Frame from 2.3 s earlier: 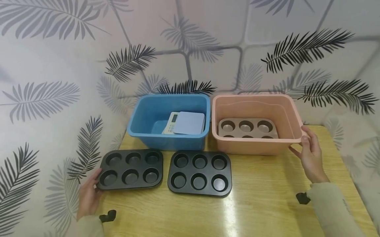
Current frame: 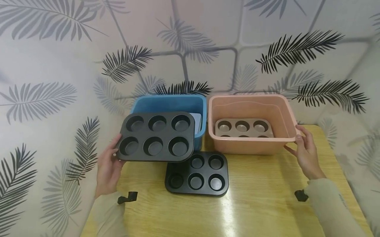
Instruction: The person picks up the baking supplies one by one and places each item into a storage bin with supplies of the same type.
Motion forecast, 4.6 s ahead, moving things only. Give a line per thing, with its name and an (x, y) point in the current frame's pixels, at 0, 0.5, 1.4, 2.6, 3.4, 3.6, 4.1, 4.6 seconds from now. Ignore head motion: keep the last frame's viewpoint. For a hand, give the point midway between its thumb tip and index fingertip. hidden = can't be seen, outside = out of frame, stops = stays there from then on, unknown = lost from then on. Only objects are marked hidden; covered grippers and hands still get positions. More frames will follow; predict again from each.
black six-cup muffin tin: (156, 136) (180, 128) (212, 117) (242, 113) (249, 116) (249, 119) (244, 131) (244, 131)
left hand: (126, 139) (148, 129) (178, 119) (211, 111) (223, 113) (225, 114) (224, 114) (219, 116)

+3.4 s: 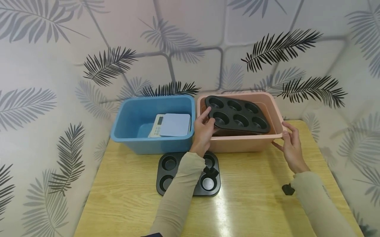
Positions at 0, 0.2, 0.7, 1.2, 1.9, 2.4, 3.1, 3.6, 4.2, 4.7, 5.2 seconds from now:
black six-cup muffin tin: (237, 115) (237, 118) (231, 129) stops
left hand: (211, 113) (214, 114) (212, 113) (207, 116) (199, 122) (185, 137) (168, 155) (159, 163) (155, 167) (162, 171) (164, 172)

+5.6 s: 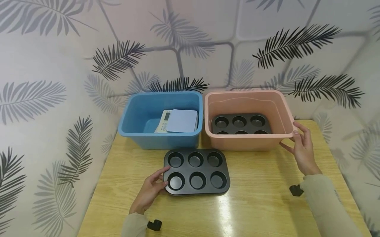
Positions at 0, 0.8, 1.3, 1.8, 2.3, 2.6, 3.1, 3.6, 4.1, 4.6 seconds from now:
black six-cup muffin tin: (197, 171) (201, 173) (205, 173) (206, 169) (215, 149) (225, 135) (237, 118) (244, 112) (246, 114) (247, 116)
left hand: (172, 170) (173, 171) (172, 169) (171, 165) (180, 150) (189, 139) (203, 120) (214, 111) (220, 110) (225, 111)

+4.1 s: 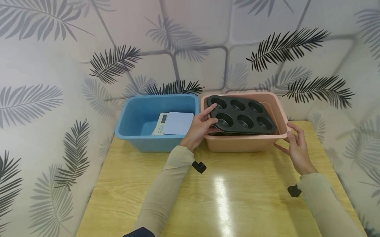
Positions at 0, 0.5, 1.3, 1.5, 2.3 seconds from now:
black six-cup muffin tin: (241, 115) (242, 117) (241, 119) (239, 123) (237, 129)
left hand: (215, 112) (220, 112) (223, 115) (222, 117) (219, 117)

